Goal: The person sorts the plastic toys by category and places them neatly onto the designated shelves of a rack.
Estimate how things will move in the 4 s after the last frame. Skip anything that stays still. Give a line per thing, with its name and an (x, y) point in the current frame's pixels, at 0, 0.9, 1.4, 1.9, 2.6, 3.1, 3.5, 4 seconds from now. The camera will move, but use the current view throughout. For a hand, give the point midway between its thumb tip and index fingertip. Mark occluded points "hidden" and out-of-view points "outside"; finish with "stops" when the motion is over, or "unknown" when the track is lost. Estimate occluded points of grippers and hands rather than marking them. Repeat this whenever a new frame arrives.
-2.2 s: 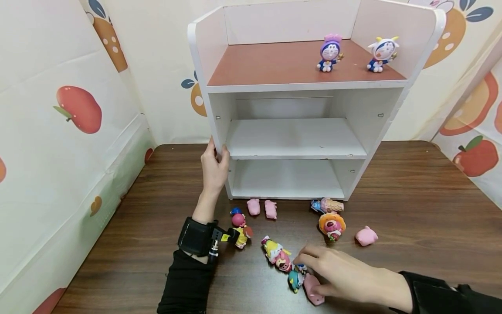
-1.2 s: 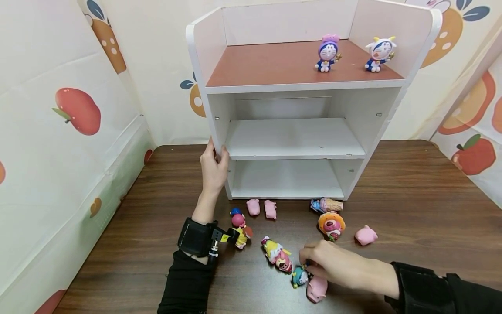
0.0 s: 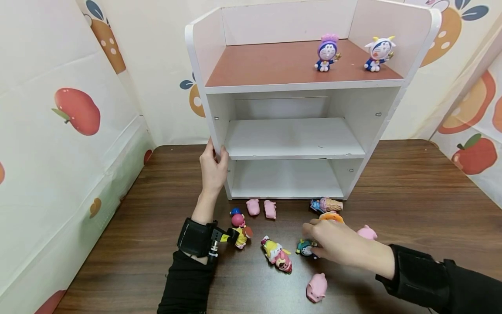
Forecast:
Doraemon figure with teal hat: (306, 249) (300, 250) (300, 243) (304, 233) (305, 225) (302, 192) (296, 165) hidden
right hand: (310, 249) (305, 254) (303, 248) (301, 238) (300, 228) (297, 197) (290, 167) unknown

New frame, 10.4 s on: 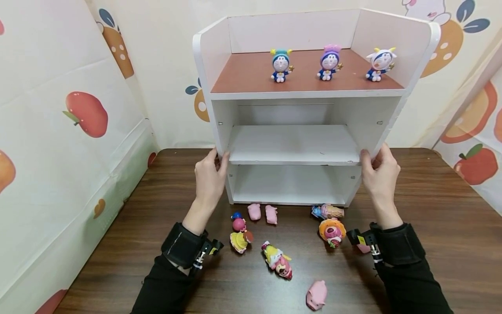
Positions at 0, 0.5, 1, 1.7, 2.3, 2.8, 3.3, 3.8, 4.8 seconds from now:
Doraemon figure with pink hat: (238, 222) (238, 222) (238, 222) (238, 222) (241, 224) (241, 216) (236, 213) (239, 213) (239, 210)
left hand: (225, 152) (225, 168) (242, 206) (240, 225) (242, 227) (242, 221) (235, 211) stops

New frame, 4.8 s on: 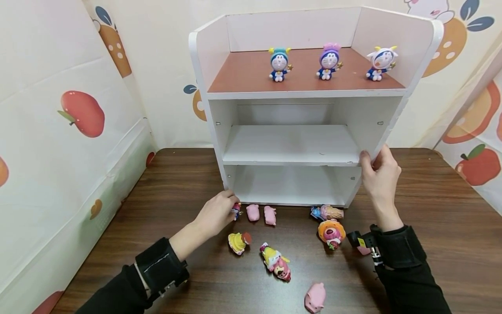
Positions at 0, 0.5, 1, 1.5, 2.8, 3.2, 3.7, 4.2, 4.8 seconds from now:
Doraemon figure with pink hat: (236, 211) (236, 194) (235, 174) (230, 145) (235, 64) (237, 67) (237, 68) (238, 69) (233, 65)
left hand: (236, 211) (237, 194) (237, 173) (233, 142) (231, 57) (229, 62) (230, 65) (231, 67) (231, 54)

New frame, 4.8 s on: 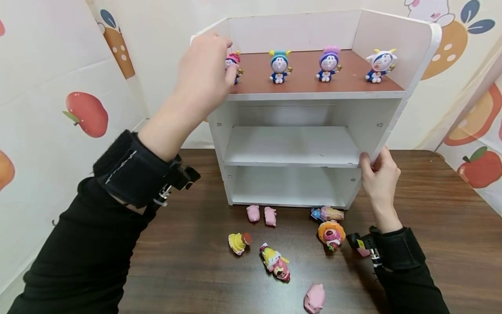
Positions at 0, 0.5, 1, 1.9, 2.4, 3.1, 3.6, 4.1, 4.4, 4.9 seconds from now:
small pink pig toy: (253, 213) (253, 213) (253, 213) (254, 213) (254, 214) (249, 213) (246, 213) stops
left hand: (231, 57) (246, 88) (267, 168) (257, 212) (254, 216) (245, 218) stops

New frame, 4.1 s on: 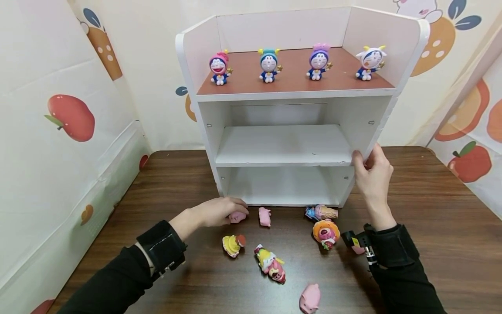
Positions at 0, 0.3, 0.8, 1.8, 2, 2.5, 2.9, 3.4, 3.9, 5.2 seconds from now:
small pink pig toy: (237, 216) (237, 216) (235, 214) (240, 181) (238, 168) (234, 147) (235, 148) hidden hidden (231, 146)
left hand: (239, 219) (240, 219) (238, 217) (244, 185) (242, 171) (232, 151) (230, 145) (235, 143) (234, 146) (272, 198)

